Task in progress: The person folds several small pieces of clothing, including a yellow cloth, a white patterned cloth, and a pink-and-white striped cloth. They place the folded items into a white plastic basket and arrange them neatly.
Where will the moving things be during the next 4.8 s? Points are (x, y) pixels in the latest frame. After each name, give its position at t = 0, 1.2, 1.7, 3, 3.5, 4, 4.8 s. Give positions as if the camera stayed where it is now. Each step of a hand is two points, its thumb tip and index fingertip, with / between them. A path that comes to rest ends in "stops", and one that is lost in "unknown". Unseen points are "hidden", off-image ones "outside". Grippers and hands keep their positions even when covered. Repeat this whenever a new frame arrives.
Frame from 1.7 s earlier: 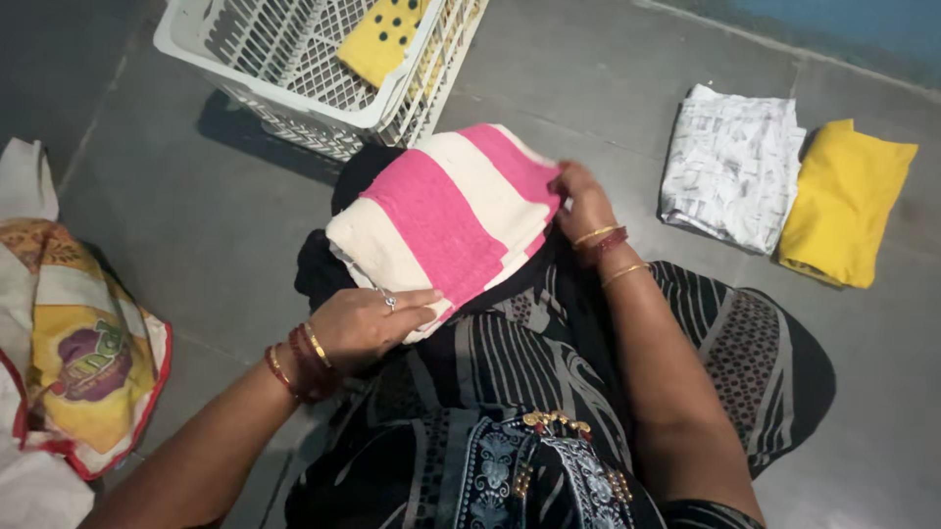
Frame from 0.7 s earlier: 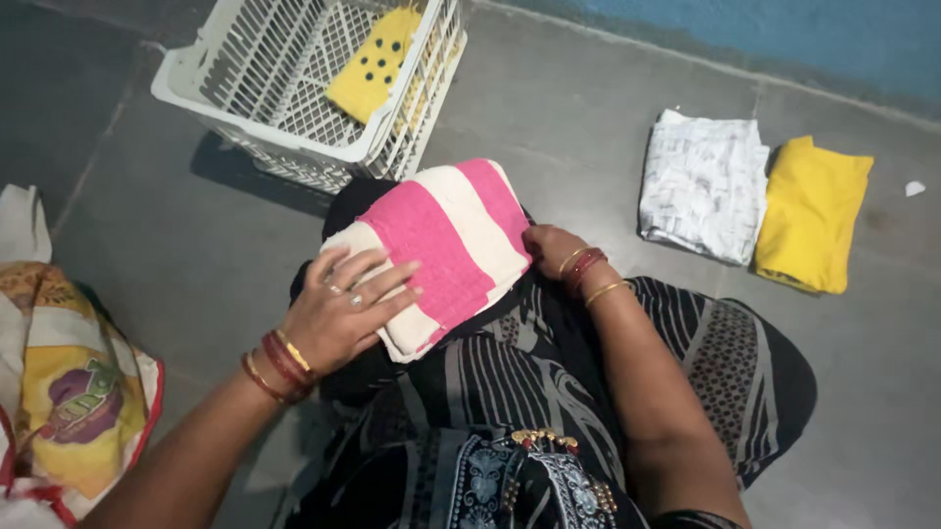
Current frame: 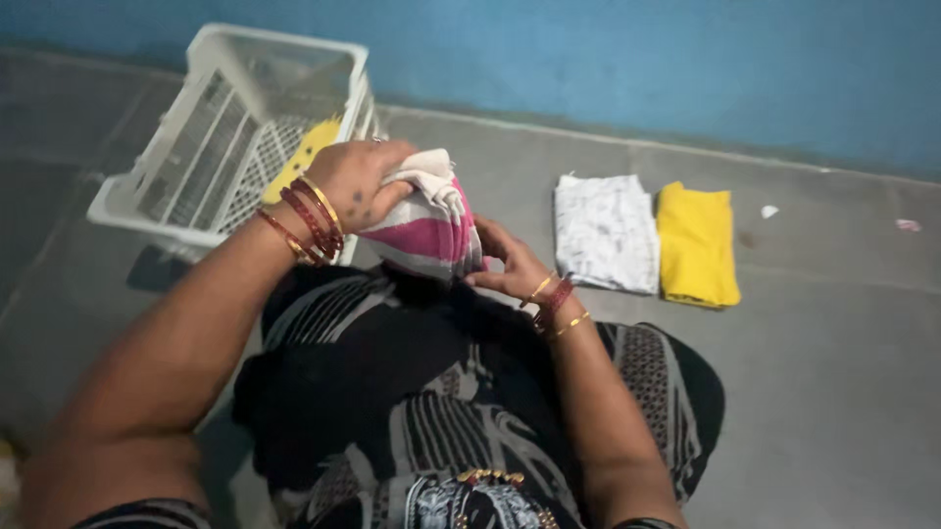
pink-and-white striped cloth: (426, 223) (411, 207) (408, 224) (500, 238) (493, 239) (510, 228) (524, 227)
left hand: (410, 189)/(416, 161) (357, 180)/(385, 154) (328, 224)/(355, 202) (508, 310)/(512, 308) (480, 285)/(484, 274) (490, 310)/(503, 276) (468, 307)/(471, 294)
right hand: (468, 283)/(466, 216) (475, 253)/(468, 236) (469, 252)/(471, 223) (535, 240)/(527, 226) (534, 234)/(543, 234) (536, 243)/(544, 236) (560, 246)/(567, 237)

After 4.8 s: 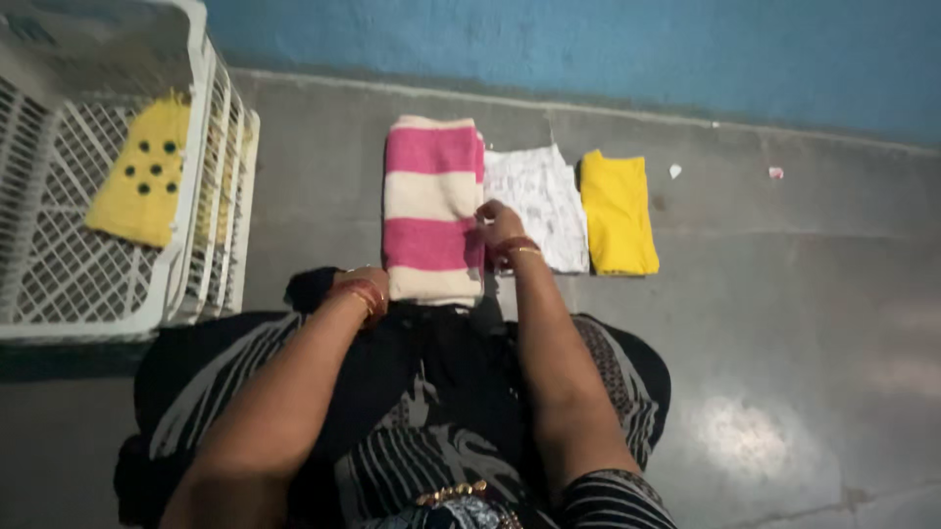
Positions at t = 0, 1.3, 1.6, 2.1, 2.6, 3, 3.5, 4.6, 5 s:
yellow fringed cloth with dots: (143, 173) (143, 173) (143, 173) (143, 173) (143, 173) (143, 173) (201, 179) (277, 132) (323, 69)
left hand: (381, 303)/(381, 287) (406, 319)/(440, 283) (419, 337)/(419, 317) (420, 356)/(421, 329) (415, 351)/(426, 311) (148, 148)/(151, 153) (188, 228)/(166, 215) (189, 90)/(190, 59) (296, 94)/(263, 64)
right hand: (474, 225)/(479, 214) (445, 248)/(451, 214) (448, 247)/(444, 213) (442, 270)/(423, 237) (436, 281)/(420, 240) (437, 277)/(433, 249) (445, 277)/(440, 252) (431, 260)/(419, 232) (430, 263)/(418, 236)

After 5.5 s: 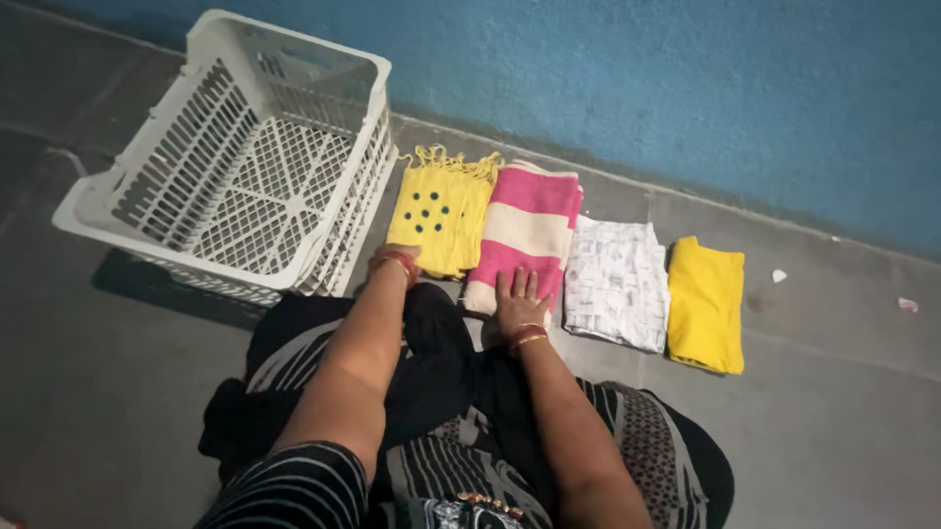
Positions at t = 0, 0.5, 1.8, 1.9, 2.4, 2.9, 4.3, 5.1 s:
left hand: (418, 253)/(407, 241) (439, 267)/(443, 244) (452, 338)/(470, 325) (465, 329)/(472, 323) (477, 325)/(479, 321) (465, 318)/(479, 306) (443, 292)/(451, 286) (454, 230)/(453, 205)
right hand: (505, 300)/(503, 271) (504, 306)/(507, 274) (515, 307)/(514, 288) (509, 317)/(505, 298) (493, 329)/(503, 329) (487, 325)/(497, 317) (483, 354)/(485, 349) (466, 294)/(462, 273)

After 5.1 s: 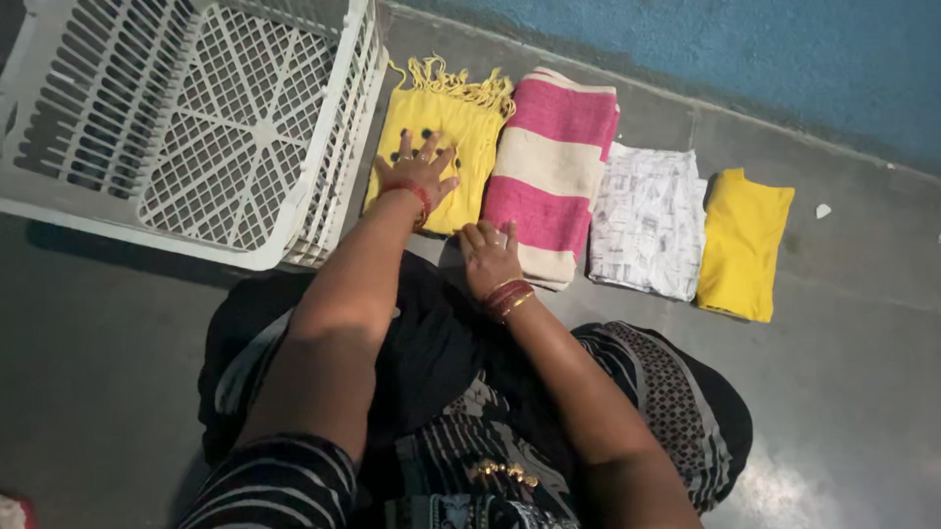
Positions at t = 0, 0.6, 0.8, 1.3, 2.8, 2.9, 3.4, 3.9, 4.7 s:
yellow fringed cloth with dots: (437, 151) (437, 151) (437, 151) (437, 151) (439, 162) (437, 164) (368, 93) (103, 67) (170, 183)
left hand: (454, 181)/(451, 149) (472, 177)/(454, 129) (467, 166)/(454, 134) (472, 175)/(468, 149) (433, 182)/(422, 186) (435, 171)/(428, 169) (275, 35)/(298, 10) (61, 11)/outside (116, 101)/(72, 87)
right hand: (471, 255)/(464, 230) (469, 264)/(470, 250) (472, 254)/(467, 241) (459, 275)/(452, 255) (508, 250)/(507, 248) stops

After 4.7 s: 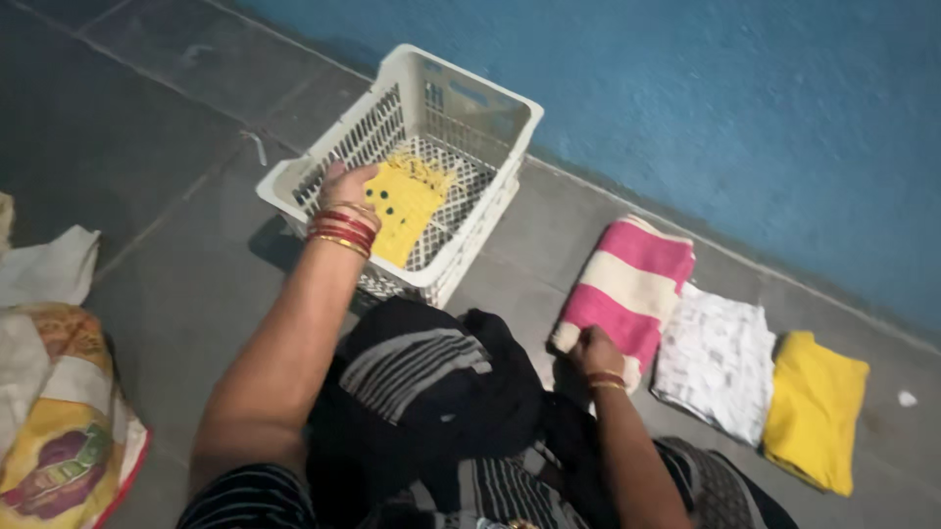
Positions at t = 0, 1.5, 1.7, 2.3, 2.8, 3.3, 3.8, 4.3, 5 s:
pink-and-white striped cloth: (625, 295) (608, 297) (593, 294) (588, 303) (589, 310) (532, 262) (385, 98) (449, 99) (437, 212)
left hand: (374, 167)/(348, 157) (557, 337)/(558, 315) (574, 377)/(588, 327) (565, 366)/(584, 346) (581, 365)/(605, 331) (551, 182)/(562, 152) (389, 27)/(372, 13) (429, 81)/(441, 77) (472, 277)/(472, 262)
right hand: (579, 339)/(584, 336) (594, 372)/(603, 349) (581, 380)/(585, 342) (609, 317)/(596, 316) (607, 314)/(590, 312) (644, 306)/(620, 311) (607, 329)/(596, 335) (594, 332)/(589, 342) (567, 339)/(565, 343)

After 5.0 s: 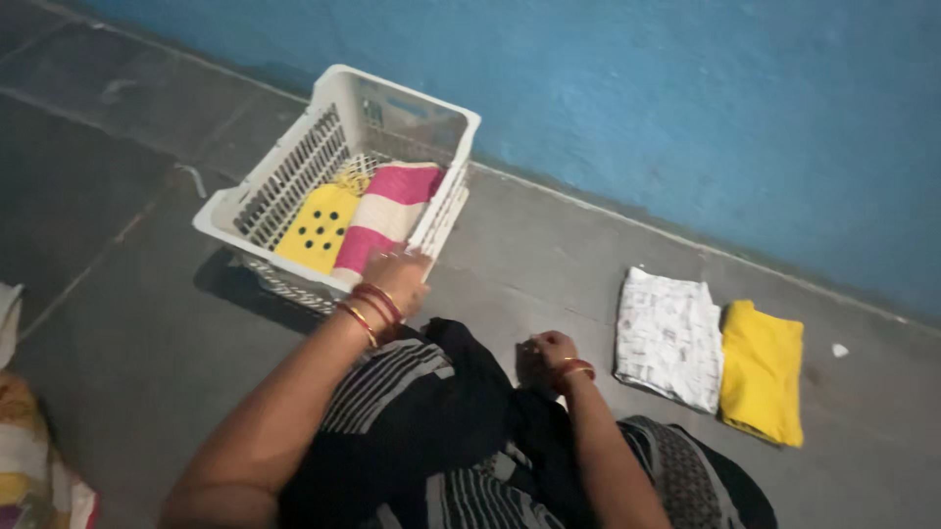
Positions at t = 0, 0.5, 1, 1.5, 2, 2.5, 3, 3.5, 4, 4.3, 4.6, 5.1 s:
white patterned cloth: (669, 338) (669, 338) (662, 328) (560, 326) (504, 289) (340, 159) (386, 178) (368, 187) stops
plain yellow cloth: (762, 372) (762, 372) (762, 372) (762, 372) (762, 372) (762, 372) (762, 372) (762, 372) (762, 372) (770, 345) (753, 349) (516, 334)
left hand: (423, 286)/(422, 270) (477, 375)/(482, 353) (495, 356)/(501, 340) (527, 324)/(506, 321) (487, 284)/(497, 283) (335, 156)/(339, 157) (363, 153)/(358, 167) (522, 310)/(518, 298) (506, 338)/(502, 323) (510, 342)/(510, 333) (513, 350)/(514, 339) (526, 326)/(525, 331)
right hand: (529, 336)/(529, 340) (593, 310)/(602, 305) (617, 343)/(628, 329) (539, 329)/(548, 313) (563, 327)/(552, 309) (619, 311)/(614, 307) (610, 308)/(607, 306) (555, 338)/(565, 329) (683, 334)/(701, 328) (718, 364)/(756, 358) (694, 352)/(715, 350) (527, 354)/(525, 338)

